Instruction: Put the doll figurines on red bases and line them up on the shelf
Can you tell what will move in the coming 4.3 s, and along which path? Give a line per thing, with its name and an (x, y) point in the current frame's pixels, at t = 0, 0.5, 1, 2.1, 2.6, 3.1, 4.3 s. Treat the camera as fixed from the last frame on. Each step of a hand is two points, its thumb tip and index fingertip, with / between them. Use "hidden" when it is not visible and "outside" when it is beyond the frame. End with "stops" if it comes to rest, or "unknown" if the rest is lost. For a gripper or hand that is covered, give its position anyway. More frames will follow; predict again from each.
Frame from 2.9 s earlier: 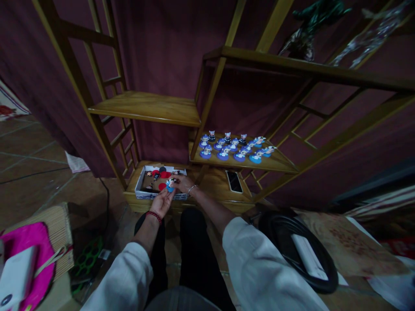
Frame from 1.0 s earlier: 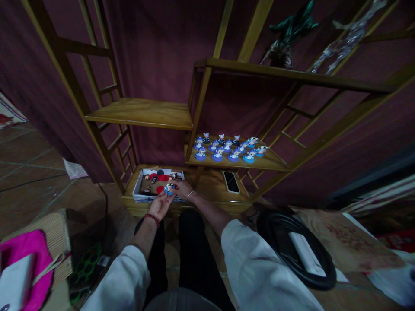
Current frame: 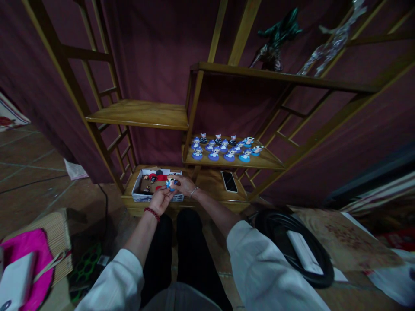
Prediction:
white figurine on a light blue round base: (171, 184) (173, 181) (180, 184) (207, 190) (219, 188) (234, 187) (269, 176)
left hand: (171, 189)/(170, 185) (172, 187)/(172, 184) (180, 189)/(178, 185) (206, 193)/(207, 189) (214, 193)/(217, 189) (228, 192)/(231, 186) (261, 182)/(266, 175)
right hand: (172, 187)/(167, 178) (172, 191)/(172, 178) (178, 193)/(178, 183) (204, 199)/(205, 189) (216, 196)/(217, 188) (232, 196)/(233, 187) (266, 183)/(267, 174)

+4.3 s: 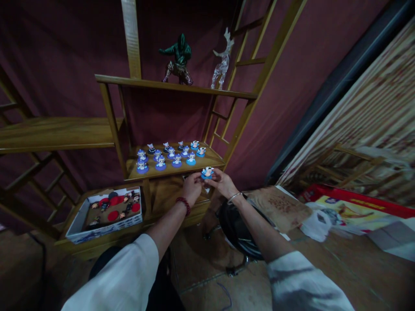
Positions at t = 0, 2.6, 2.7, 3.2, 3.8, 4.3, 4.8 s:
white figurine on a light blue round base: (207, 174) (207, 158) stops
left hand: (202, 182)/(205, 174) (206, 172)/(210, 162) (206, 173)/(211, 162) (206, 174)/(207, 160) stops
right hand: (205, 181)/(206, 173) (205, 164)/(203, 156) (205, 164)/(203, 156) (205, 164)/(203, 155) (205, 164)/(204, 156) stops

